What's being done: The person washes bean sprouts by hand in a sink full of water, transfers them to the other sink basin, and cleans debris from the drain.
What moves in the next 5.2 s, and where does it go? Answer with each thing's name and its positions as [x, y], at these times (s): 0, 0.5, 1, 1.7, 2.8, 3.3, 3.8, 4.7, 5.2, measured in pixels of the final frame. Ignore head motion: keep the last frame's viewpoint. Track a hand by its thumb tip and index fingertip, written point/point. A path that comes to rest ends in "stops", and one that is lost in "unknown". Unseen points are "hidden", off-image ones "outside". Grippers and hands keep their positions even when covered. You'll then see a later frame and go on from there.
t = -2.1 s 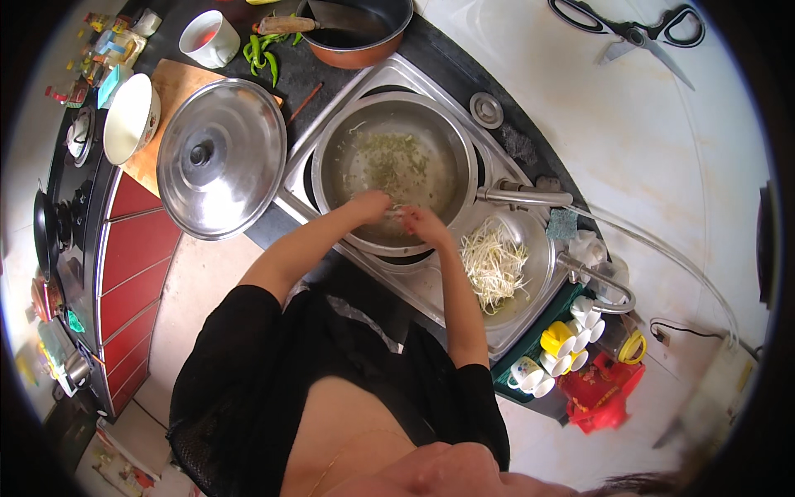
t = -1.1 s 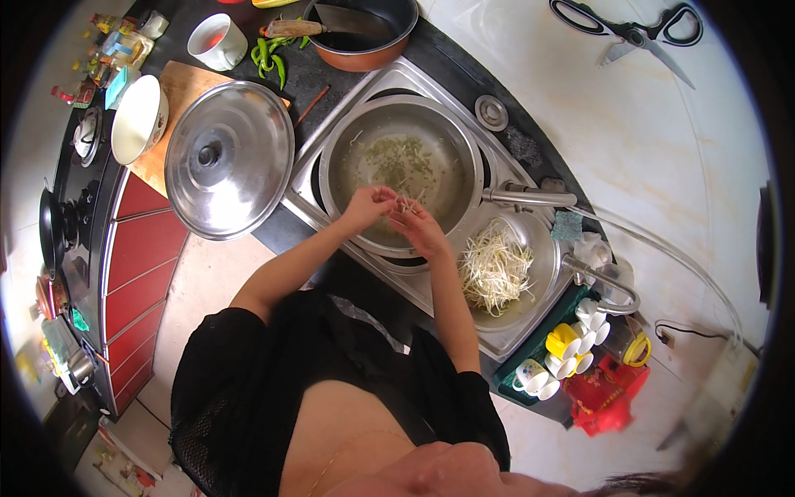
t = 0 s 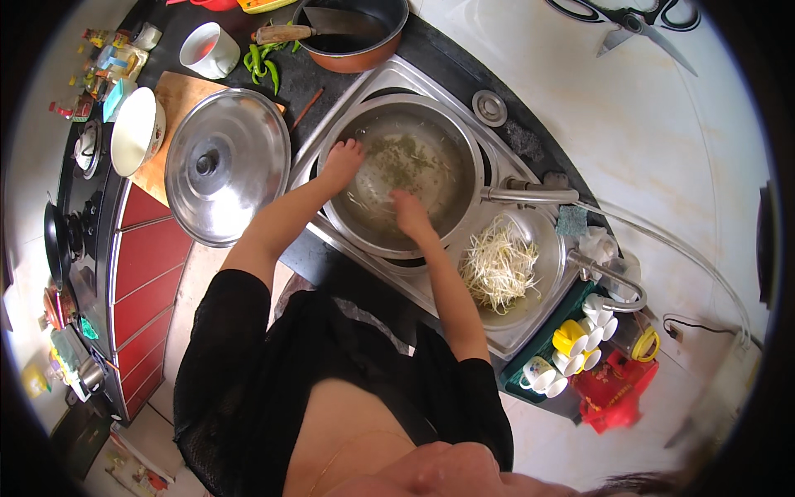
small handful of bean sprouts: [399, 198] [360, 201] [396, 197] [385, 201] [387, 209] [437, 196] hidden hidden hidden
left hand: [354, 159]/[356, 155] [350, 195]/[355, 193] [369, 181]/[370, 177] [381, 197]/[386, 191] [377, 206]/[378, 202] [383, 206]/[384, 198] [389, 227]/[392, 226] [347, 186]/[342, 163] [334, 190]/[316, 166]
right hand: [400, 202]/[397, 195] [357, 208]/[352, 204] [396, 194]/[391, 188] [388, 194]/[382, 188] [391, 194]/[383, 194] [430, 200]/[427, 198] [438, 219]/[438, 219] [492, 217]/[491, 213] [468, 175]/[485, 169]

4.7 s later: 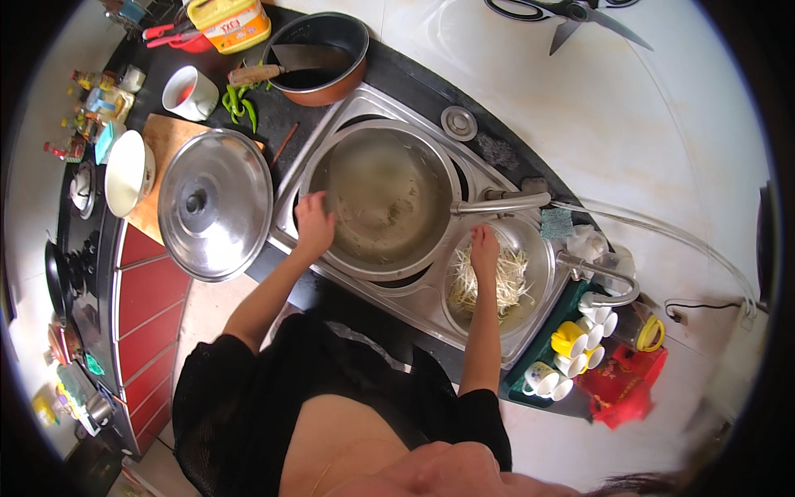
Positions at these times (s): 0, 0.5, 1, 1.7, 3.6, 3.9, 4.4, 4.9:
large stainless steel basin: [379, 199] [383, 199] [397, 218] [404, 234] [239, 203] [241, 202] [240, 185] [184, 222]
left hand: [331, 215]/[324, 193] [319, 219]/[301, 198] [330, 215]/[322, 198] [348, 226]/[350, 215] [207, 303]/[206, 284] [232, 297]/[231, 278] [232, 291]/[226, 277] [203, 339]/[191, 322]
right hand: [477, 231]/[476, 227] [450, 191]/[466, 184] [469, 223]/[478, 215] [483, 229]/[488, 229] [390, 214]/[390, 202] [322, 220]/[317, 216] [315, 247]/[315, 245] [396, 243]/[396, 242]

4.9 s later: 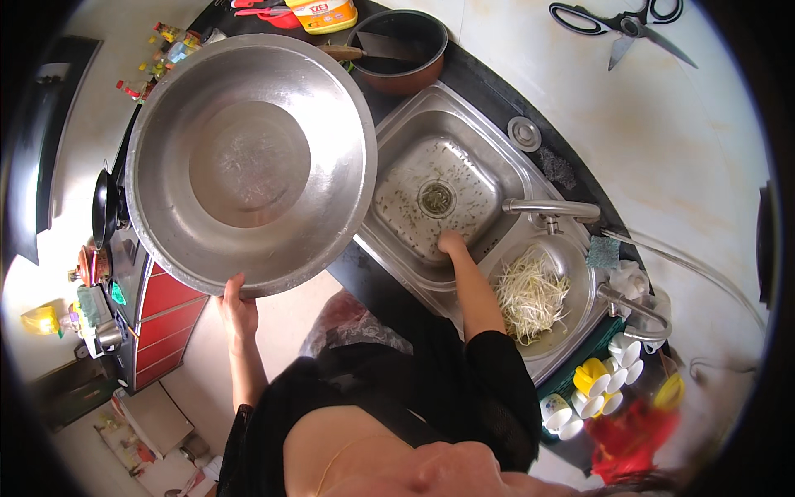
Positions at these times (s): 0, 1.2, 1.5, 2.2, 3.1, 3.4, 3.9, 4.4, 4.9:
left hand: [238, 276]/[231, 259] [234, 290]/[232, 276] [234, 287]/[232, 276] [236, 287]/[231, 271] [237, 283]/[233, 268] stops
right hand: [447, 245]/[447, 244] [433, 227]/[436, 217] [433, 227]/[436, 218] [431, 232]/[436, 217] [422, 262]/[420, 258] stops

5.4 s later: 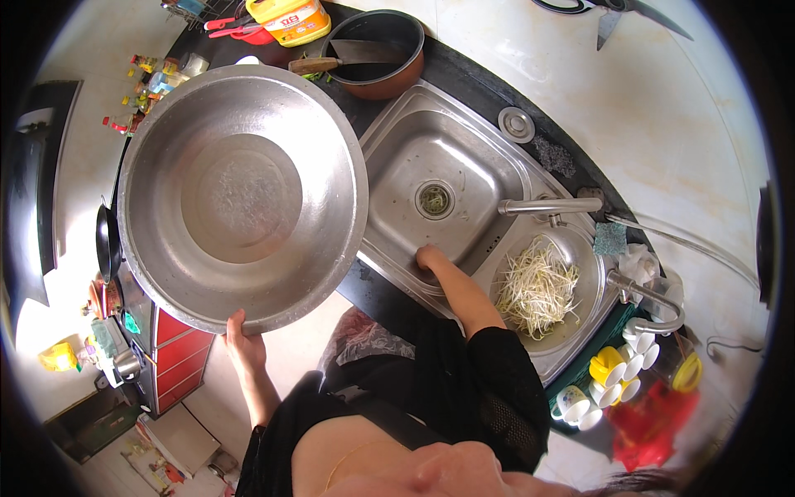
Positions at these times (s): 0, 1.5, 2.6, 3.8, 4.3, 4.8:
large stainless steel basin: [242, 199] [246, 200] [247, 203] [379, 251] [394, 416] [365, 451]
small metal drain strainer basket: [434, 200] [434, 200] [435, 202] [388, 332] [371, 451] [341, 472]
left hand: [237, 313]/[230, 295] [237, 310]/[233, 294] [241, 313]/[233, 298] [294, 281]/[303, 262] [331, 398]/[343, 393] [334, 446]/[338, 445]
right hand: [423, 262]/[422, 260] [435, 221]/[435, 215] [435, 215]/[435, 214] [375, 358]/[376, 350] [349, 451]/[354, 453] [327, 469]/[332, 472]

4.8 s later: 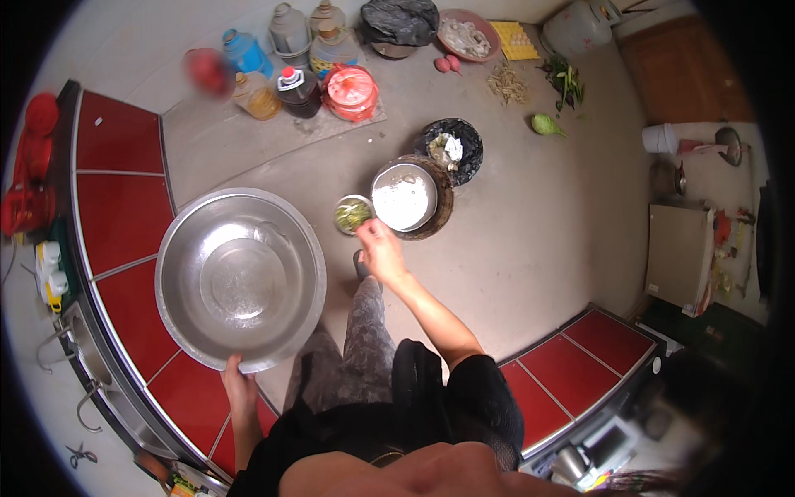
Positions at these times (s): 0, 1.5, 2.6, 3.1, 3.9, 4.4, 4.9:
large stainless steel basin: [240, 281] [247, 261] [233, 486] outside [179, 459] [151, 408] [152, 404]
small metal drain strainer basket: [353, 215] [443, 182] [158, 388] [145, 402] [151, 402] hidden hidden
left hand: [239, 358]/[237, 352] [255, 355]/[252, 344] outside/[273, 496] outside/[264, 496] [197, 473]/[198, 468] [174, 428]/[173, 424] [173, 425]/[175, 421]
right hand: [369, 244]/[362, 235] [447, 199]/[447, 197] [165, 379]/[163, 378] [146, 399]/[145, 398] [145, 395]/[146, 393] [111, 374]/[112, 374] [106, 359]/[107, 359]

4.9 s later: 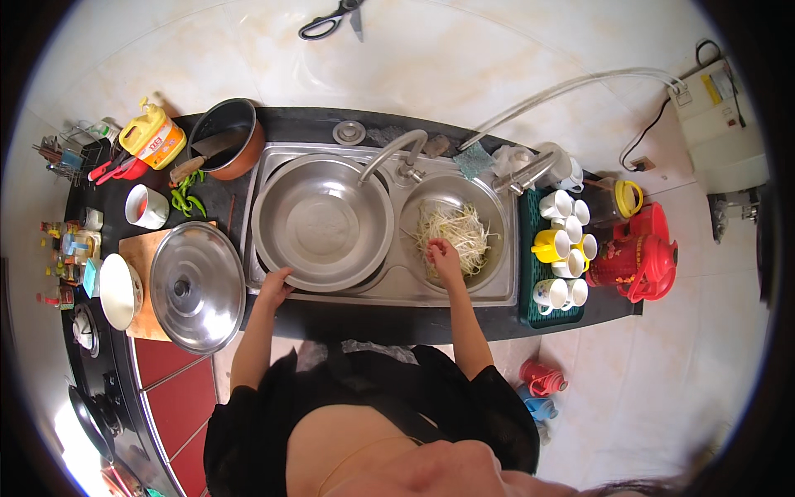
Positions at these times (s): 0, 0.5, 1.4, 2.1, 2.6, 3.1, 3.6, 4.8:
left hand: [290, 268]/[292, 266] [287, 268]/[272, 263] [417, 246]/[415, 231] [414, 247]/[410, 243] [436, 230]/[433, 228] [438, 230]/[435, 227] [428, 239]/[427, 236] [437, 225]/[439, 228]
right hand: [432, 245]/[429, 243] [496, 228]/[498, 222] [517, 197]/[515, 196] [430, 244]/[430, 235] [439, 227]/[438, 224] [441, 235]/[443, 224] [441, 239]/[445, 227] [445, 236]/[439, 223]

